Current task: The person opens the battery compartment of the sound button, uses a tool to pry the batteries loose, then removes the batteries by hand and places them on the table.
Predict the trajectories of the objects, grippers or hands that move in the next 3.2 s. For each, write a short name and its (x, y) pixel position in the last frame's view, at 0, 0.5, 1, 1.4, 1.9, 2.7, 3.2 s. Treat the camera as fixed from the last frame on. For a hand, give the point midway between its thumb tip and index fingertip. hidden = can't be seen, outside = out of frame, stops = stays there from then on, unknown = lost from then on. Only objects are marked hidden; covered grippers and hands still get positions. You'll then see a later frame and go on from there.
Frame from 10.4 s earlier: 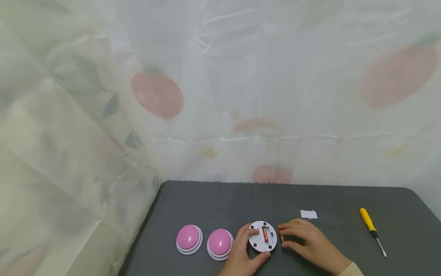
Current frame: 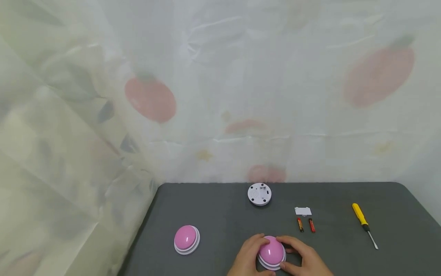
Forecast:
yellow-handled screwdriver: (365, 224) (365, 224) (365, 224) (365, 224) (365, 224) (365, 224) (357, 217)
left hand: (268, 259) (269, 254) (263, 244) (261, 241) (260, 244) (269, 253) (270, 255)
right hand: (274, 252) (273, 253) (276, 249) (275, 246) (277, 244) (333, 219) (361, 218)

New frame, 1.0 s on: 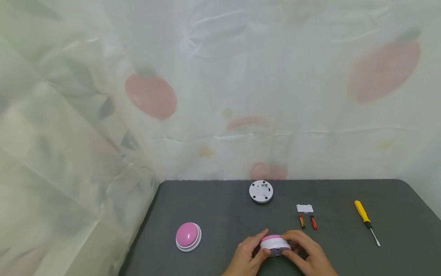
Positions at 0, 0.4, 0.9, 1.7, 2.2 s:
left hand: (265, 242) (263, 238) (262, 241) (271, 251) (272, 252)
right hand: (278, 247) (277, 243) (279, 242) (335, 216) (363, 216)

